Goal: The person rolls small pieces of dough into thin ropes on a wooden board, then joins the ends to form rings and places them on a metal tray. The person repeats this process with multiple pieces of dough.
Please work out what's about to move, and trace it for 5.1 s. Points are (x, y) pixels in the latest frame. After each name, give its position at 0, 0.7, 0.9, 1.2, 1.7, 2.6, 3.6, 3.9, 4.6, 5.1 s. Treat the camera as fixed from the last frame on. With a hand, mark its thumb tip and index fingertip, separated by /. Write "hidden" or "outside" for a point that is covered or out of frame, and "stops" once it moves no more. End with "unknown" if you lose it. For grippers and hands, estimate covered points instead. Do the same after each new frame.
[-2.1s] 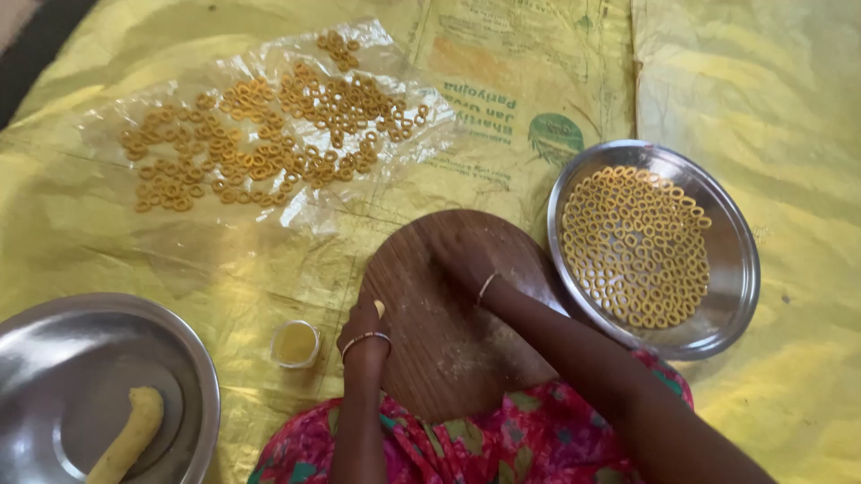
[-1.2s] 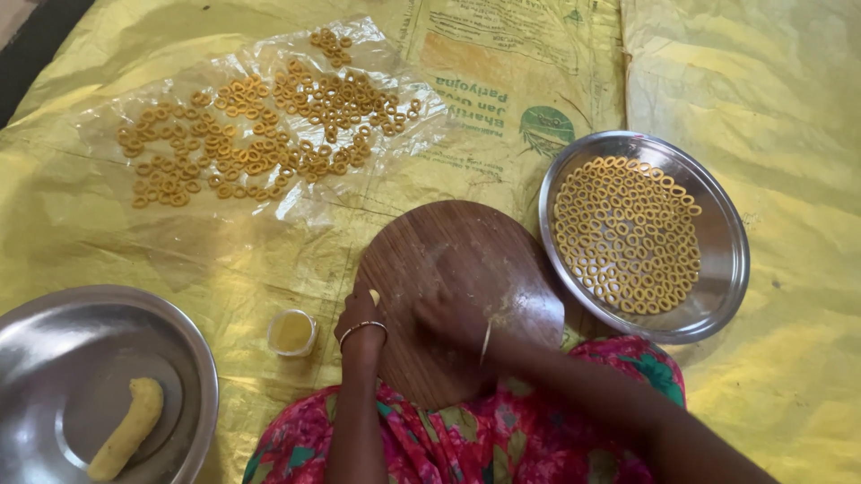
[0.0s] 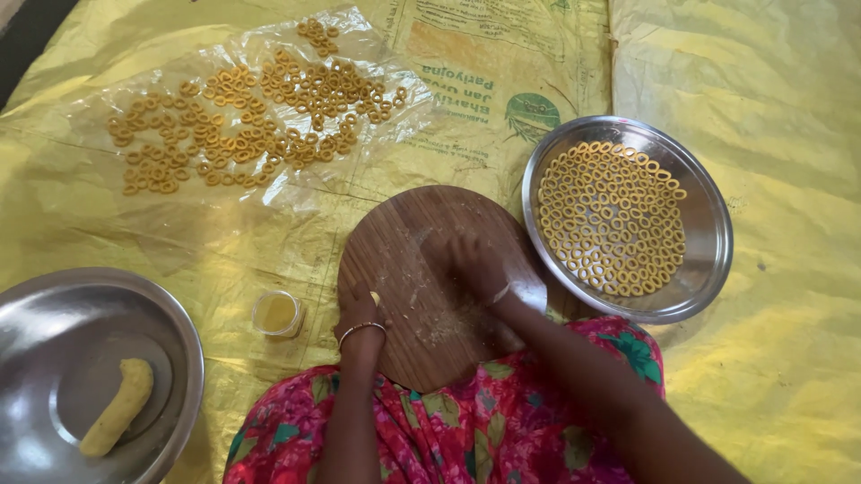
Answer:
small roll of yellow dough: (375, 298) (383, 291) (384, 294) (387, 291) (387, 299) (381, 301) (378, 310) (379, 309) (457, 299) (424, 325)
left hand: (380, 316)/(362, 287) (375, 318)/(364, 289) (380, 320)/(364, 290) (378, 317)/(365, 286) (385, 317)/(365, 286) (379, 314)/(366, 286) (384, 313)/(371, 285) (385, 311)/(369, 286) (437, 281)/(437, 263) (461, 283)/(460, 269)
right hand: (457, 257)/(459, 246) (437, 322)/(430, 295) (476, 240)/(471, 219) (444, 311)/(436, 294) (465, 313)/(460, 287) (475, 293)/(475, 284) (412, 288)/(410, 268) (408, 290)/(400, 271) (475, 270)/(475, 258) (465, 281)/(462, 267)

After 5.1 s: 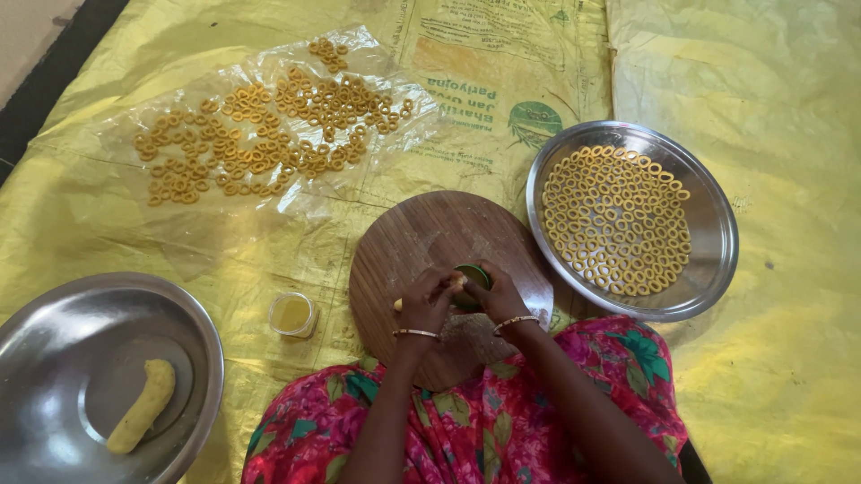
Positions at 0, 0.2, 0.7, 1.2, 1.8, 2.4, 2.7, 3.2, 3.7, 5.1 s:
green jar lid: (471, 285) (471, 283) (486, 278) (422, 284) (281, 279) stops
small roll of yellow dough: (402, 304) (437, 278) (415, 292) (414, 287) (414, 287) (394, 301) (366, 276) (382, 266) (454, 259) hidden
tiny lump of dough scrapings: (460, 280) (442, 273) (450, 311) (450, 311) (445, 313) hidden hidden hidden hidden hidden
left hand: (460, 286)/(458, 272) (438, 276)/(439, 264) (437, 291)/(438, 275) (411, 276)/(398, 256) (327, 265)/(307, 246) (343, 277)/(333, 263) (352, 269)/(343, 256) (361, 274)/(351, 261) (394, 309)/(371, 273) (428, 329)/(382, 282)
right hand: (464, 285)/(462, 271) (473, 273)/(466, 269) (485, 274)/(485, 257) (446, 277)/(440, 260) (449, 303)/(457, 297) (429, 321)/(411, 296) (412, 314)/(409, 276) (398, 322)/(381, 291) (488, 286)/(476, 267) (413, 238)/(415, 202)

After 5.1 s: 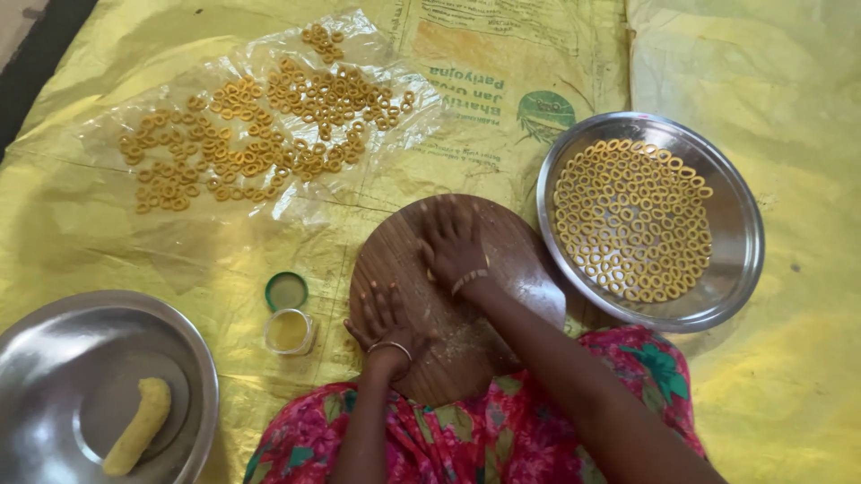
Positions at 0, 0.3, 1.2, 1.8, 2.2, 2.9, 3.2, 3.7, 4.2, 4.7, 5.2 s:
small roll of yellow dough: hidden (486, 321) hidden hidden (467, 324) hidden hidden hidden hidden (480, 303) (509, 298)
left hand: (437, 336)/(389, 286) (418, 305)/(391, 280) (430, 313)/(393, 279) (433, 320)/(393, 284) (444, 326)/(394, 282) (447, 324)/(395, 275) (444, 324)/(393, 274) (439, 310)/(395, 276) (428, 301)/(388, 269) (438, 307)/(394, 275) (439, 308)/(394, 275)
right hand: (421, 242)/(423, 204) (450, 349)/(436, 316) (409, 210)/(412, 175) (418, 264)/(414, 223) (444, 322)/(428, 298) (430, 244)/(430, 205) (435, 272)/(436, 231) (419, 251)/(416, 212) (451, 316)/(437, 295) (476, 305)/(475, 269) (469, 322)/(456, 289)

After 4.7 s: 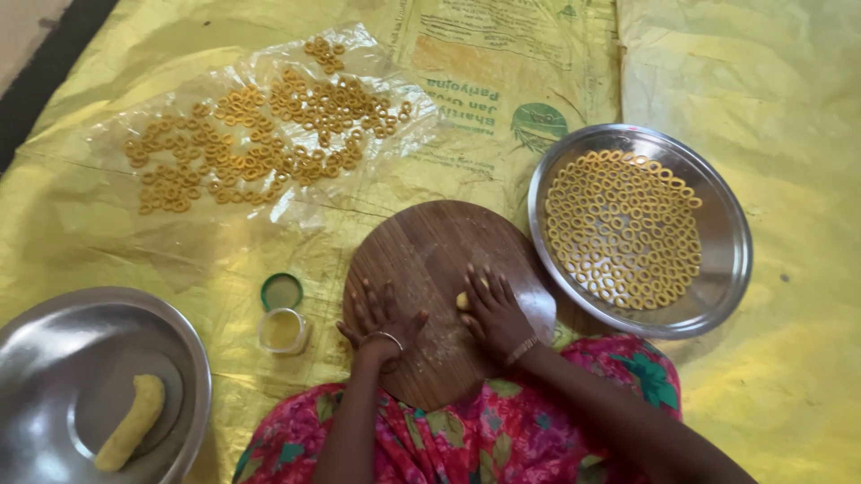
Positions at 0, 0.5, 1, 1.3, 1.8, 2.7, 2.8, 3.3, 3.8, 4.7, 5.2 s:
small roll of yellow dough: (464, 301) (485, 292) (481, 297) (478, 300) (489, 299) (480, 305) (479, 305) (478, 309) (476, 296) (475, 307) (475, 313)
right hand: (467, 313)/(466, 277) (460, 329)/(447, 296) (412, 245)/(410, 212) (441, 340)/(430, 303) (503, 313)/(491, 283) (467, 338)/(457, 301) (444, 285)/(435, 250) (437, 347)/(433, 311) (482, 316)/(484, 280) (431, 292)/(421, 257) (443, 355)/(430, 324)

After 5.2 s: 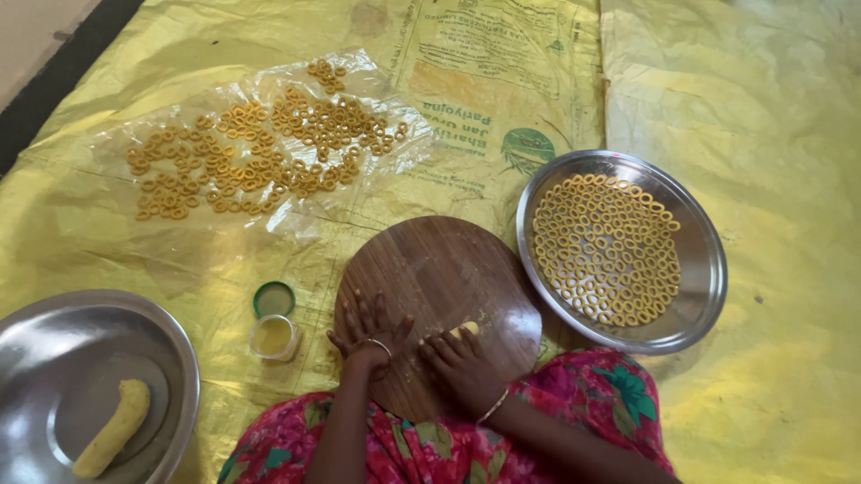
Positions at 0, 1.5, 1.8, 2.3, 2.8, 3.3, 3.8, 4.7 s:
small roll of yellow dough: (464, 329) hidden (467, 312) (468, 318) (468, 320) (467, 321) (467, 323) hidden
right hand: (432, 372)/(420, 340) (400, 267)/(396, 232) (421, 350)/(416, 311) (484, 332)/(478, 304) (415, 271)/(420, 234) (418, 293)/(410, 258) (432, 364)/(421, 340) (430, 281)/(443, 242)

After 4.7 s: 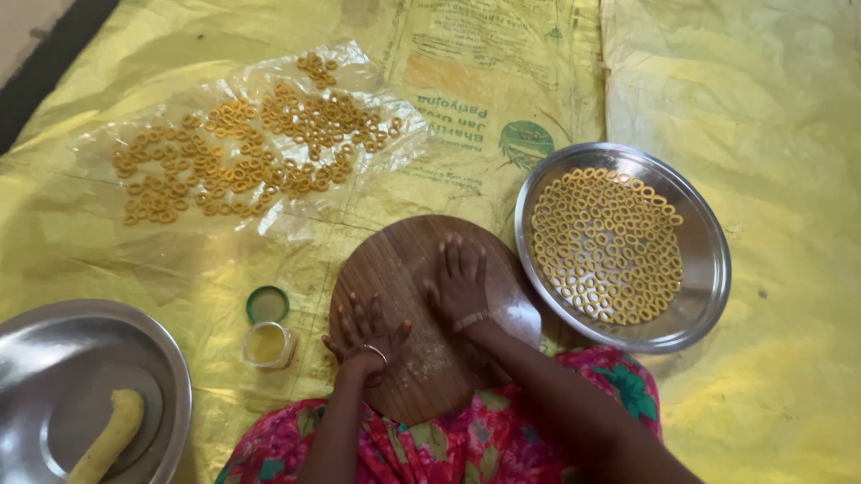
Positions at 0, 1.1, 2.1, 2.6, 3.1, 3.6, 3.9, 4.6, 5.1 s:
small roll of yellow dough: hidden (424, 349) (455, 312) (446, 268) hidden hidden hidden hidden (460, 316)
right hand: (428, 285)/(441, 245) (440, 362)/(423, 338) (434, 346)/(423, 313) (385, 265)/(381, 232) (436, 340)/(422, 323) (426, 277)/(421, 242) (423, 292)/(425, 255) (404, 286)/(410, 246) (477, 314)/(470, 298)

